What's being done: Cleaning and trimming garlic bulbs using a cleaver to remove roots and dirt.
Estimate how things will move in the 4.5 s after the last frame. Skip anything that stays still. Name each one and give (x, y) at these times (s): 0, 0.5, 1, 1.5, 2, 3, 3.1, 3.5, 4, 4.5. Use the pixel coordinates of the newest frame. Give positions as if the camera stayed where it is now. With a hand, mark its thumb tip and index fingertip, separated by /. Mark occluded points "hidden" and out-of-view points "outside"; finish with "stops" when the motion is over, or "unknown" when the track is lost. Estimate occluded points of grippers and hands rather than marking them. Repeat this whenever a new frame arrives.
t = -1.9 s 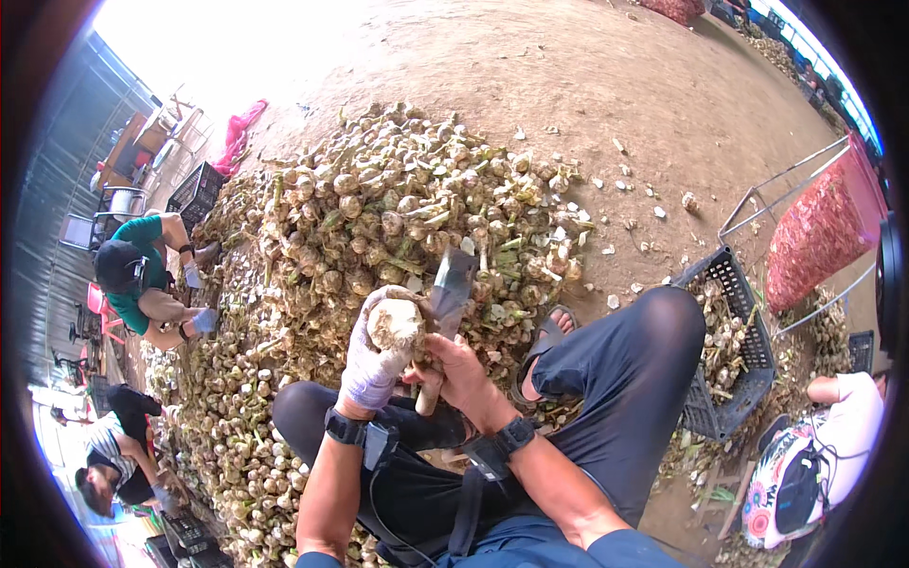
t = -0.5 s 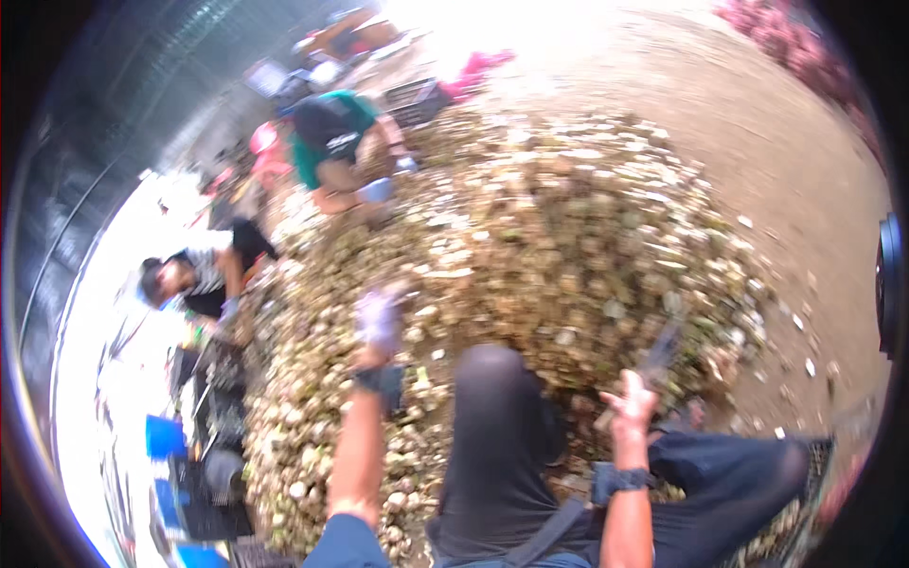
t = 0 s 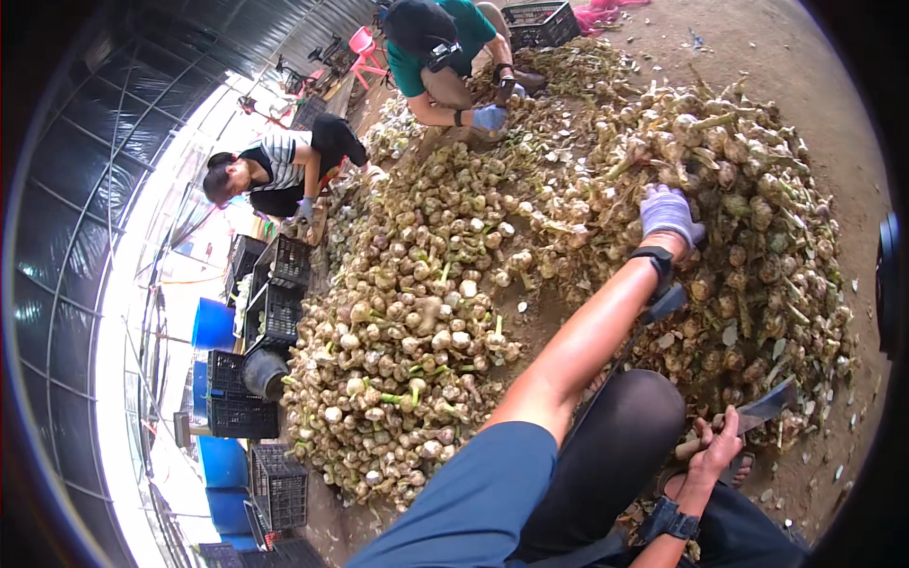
steel cleaver with wooden handle: (747, 417) (777, 424) (701, 441) (746, 411) (679, 455) (754, 424) (757, 428) (768, 438) (711, 400) (725, 409)
garlic bulb: hidden (736, 236) (712, 403) (694, 414) (694, 404) (733, 423) (734, 424) (701, 387) (626, 313) hidden
left hand: (700, 228)/(674, 201) (733, 269)/(719, 236) (692, 451)/(731, 384) (695, 442)/(714, 396) (680, 436)/(709, 398) (734, 451)/(757, 383) (736, 450)/(762, 376) (710, 416)/(720, 376) (635, 300)/(636, 275) (596, 254)/(598, 212)
right hand: (735, 409)/(723, 422) (748, 403)/(741, 408) (707, 449)/(720, 446) (733, 418)/(739, 424) (698, 454)/(711, 450) (721, 427)/(711, 418) (728, 427)/(718, 414) (742, 439)/(734, 443) (688, 409)/(681, 414) (702, 412)/(693, 417)

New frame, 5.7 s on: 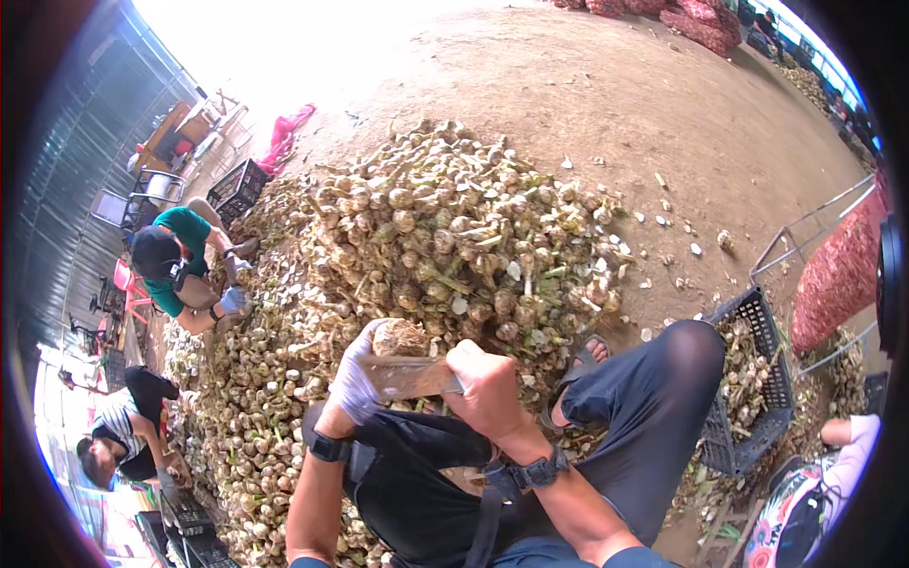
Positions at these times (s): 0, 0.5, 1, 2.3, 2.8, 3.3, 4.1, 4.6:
steel cleaver with wooden handle: (419, 376) (439, 383) (508, 323) (500, 342) (512, 341) (509, 340) (424, 362) (434, 384)
garlic bulb: (399, 342) (431, 351) (456, 351) (222, 414) hidden hidden hidden hidden
garlic bulb: hidden hidden hidden hidden hidden (360, 335) (378, 345) (426, 351)
left hand: (417, 378)/(397, 321) (454, 384)/(433, 334) (488, 385)/(459, 317) (203, 413)/(205, 384) (350, 350)/(337, 324) (364, 349)/(349, 325) (404, 374)/(385, 322) (449, 374)/(438, 337)
right hand: (446, 383)/(456, 368) (461, 371)/(469, 364) (490, 346)/(483, 352) (487, 363)/(486, 373) (495, 358)/(495, 369) (493, 357)/(491, 370) (445, 368)/(456, 362) (458, 373)/(470, 366)

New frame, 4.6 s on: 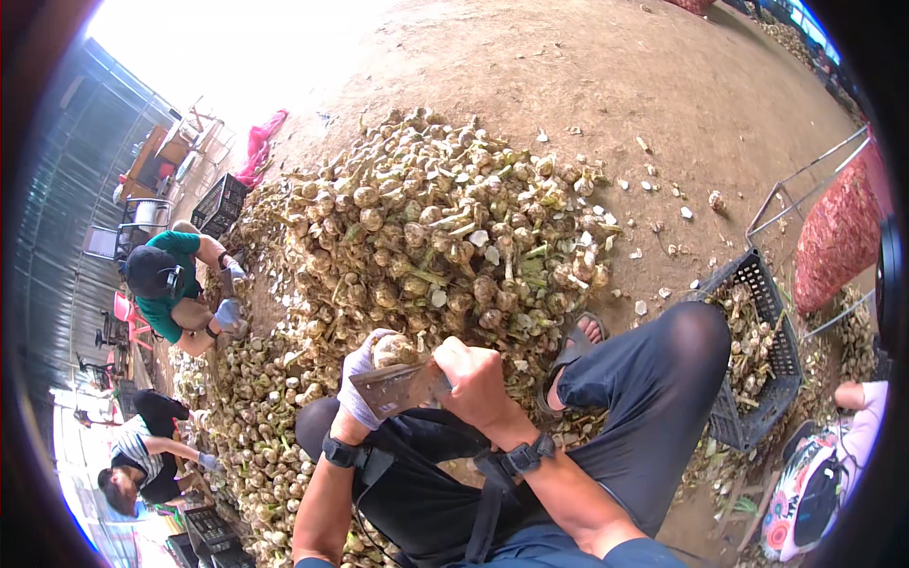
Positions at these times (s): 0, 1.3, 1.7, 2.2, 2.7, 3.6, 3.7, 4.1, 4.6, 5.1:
steel cleaver with wooden handle: (406, 386) (454, 353) (477, 333) (488, 332) (500, 326) (380, 384) (383, 384) (401, 385) (502, 325) (457, 321)
garlic bulb: (393, 354) (389, 351) (226, 392) hidden hidden hidden hidden hidden hidden hidden
garlic bulb: hidden hidden hidden hidden (322, 330) (360, 352) (365, 352) (393, 349) (408, 371) (404, 354)
left hand: (419, 375)/(405, 338) (408, 351)/(396, 328) (211, 409)/(218, 377) (297, 360)/(279, 345) (327, 338)/(307, 327) (387, 393)/(370, 355) (389, 392)/(368, 355) (410, 379)/(389, 341) (437, 383)/(406, 339) (442, 375)/(402, 316)
right hand: (430, 372)/(442, 364) (444, 356)/(446, 353) (466, 357)/(467, 365) (474, 353)/(474, 362) (481, 347)/(481, 358) (409, 386)/(422, 371) (411, 388)/(425, 371) (421, 382)/(439, 368) (498, 335)/(503, 339) (435, 351)/(425, 343)

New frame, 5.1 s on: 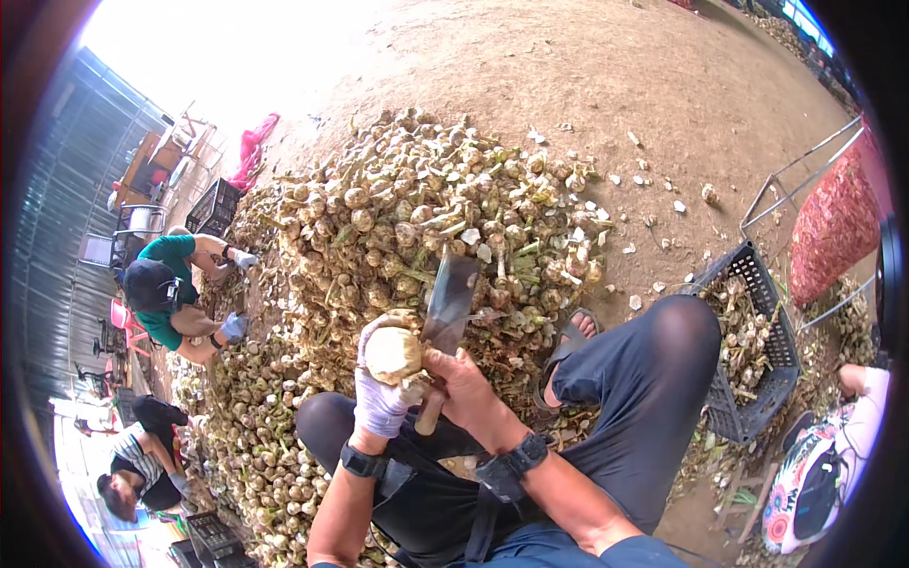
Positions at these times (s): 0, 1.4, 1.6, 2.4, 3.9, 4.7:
steel cleaver with wooden handle: (446, 319) (418, 352) (430, 355) (480, 331) (430, 311) (406, 363)
garlic bulb: (393, 354) (377, 365) (375, 365) hidden hidden hidden
garlic bulb: hidden hidden hidden hidden (398, 361) (388, 336)
left hand: (431, 374)/(390, 316) (385, 354)/(381, 336) (386, 354)/(382, 336) (272, 417)/(260, 406) (350, 393)/(353, 371) (418, 379)/(382, 317)
right hand: (425, 350)/(414, 342) (421, 367)/(427, 359) (442, 371)/(449, 369) (472, 353)/(474, 361) (421, 333)/(406, 342) (431, 366)/(442, 352)

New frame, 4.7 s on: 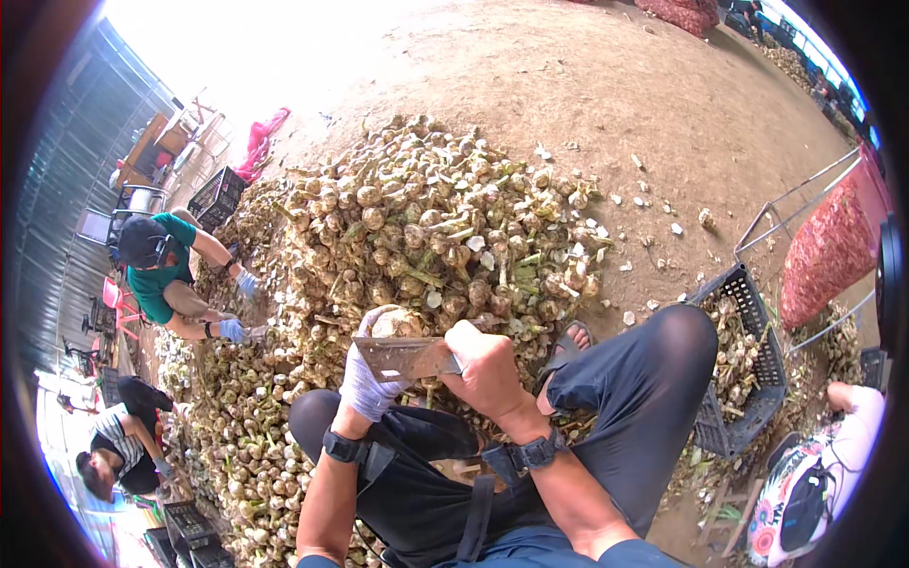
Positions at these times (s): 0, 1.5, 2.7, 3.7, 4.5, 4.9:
steel cleaver with wooden handle: (415, 356) (494, 297) (492, 330) (497, 301) (359, 388) (390, 385)
garlic bulb: hidden hidden hidden hidden (348, 348) (370, 361)
left hand: (424, 373)/(393, 311) (422, 351)/(424, 330) (288, 373)/(273, 357) (297, 264)/(298, 237) (370, 380)/(338, 324) (397, 384)/(365, 339)
right hand: (439, 361)/(450, 348) (463, 332)/(459, 335) (479, 349)/(479, 360) (472, 326)/(471, 334) (385, 380)/(393, 371) (409, 375)/(416, 369)

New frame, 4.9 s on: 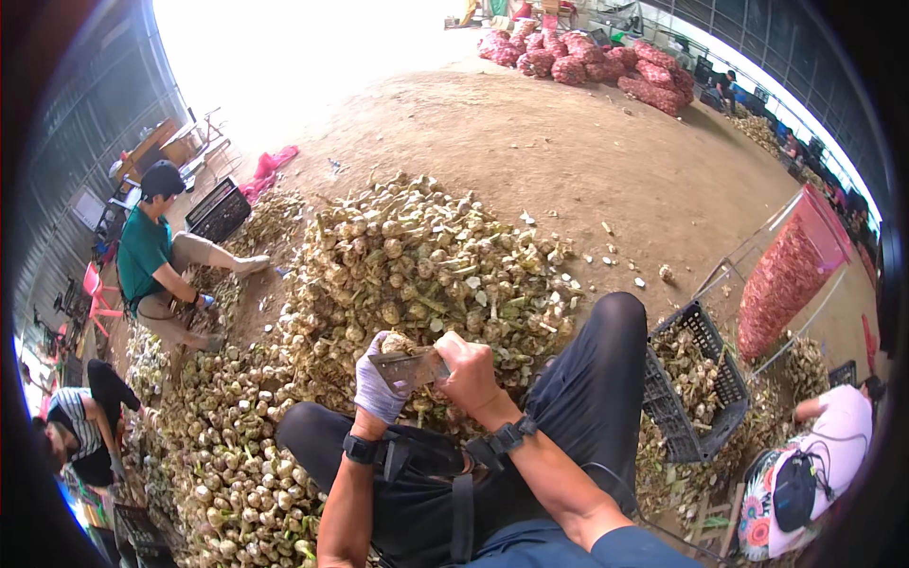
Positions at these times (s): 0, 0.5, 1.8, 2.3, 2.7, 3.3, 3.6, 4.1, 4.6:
steel cleaver with wooden handle: (415, 369) (442, 355) (485, 332) (492, 321) (490, 324) (466, 353) (475, 349) (479, 355) (479, 347)
garlic bulb: (398, 349) (417, 356) (449, 358) (430, 348) (434, 360) (320, 362) hidden hidden hidden
left hand: (420, 370)/(394, 331) (445, 370)/(423, 337) (469, 371)/(455, 338) (454, 359)/(424, 321) (448, 356)/(445, 355) (321, 354)/(319, 346) (195, 424)/(177, 410) (381, 344)/(366, 312) (393, 333)/(375, 311)
right hand: (432, 361)/(440, 355) (451, 359)/(464, 351) (466, 358)/(464, 362) (470, 341)/(468, 341) (479, 342)/(479, 345) (467, 376)/(474, 383) (465, 370)/(469, 379) (466, 371)/(467, 382) (464, 364)/(465, 374)

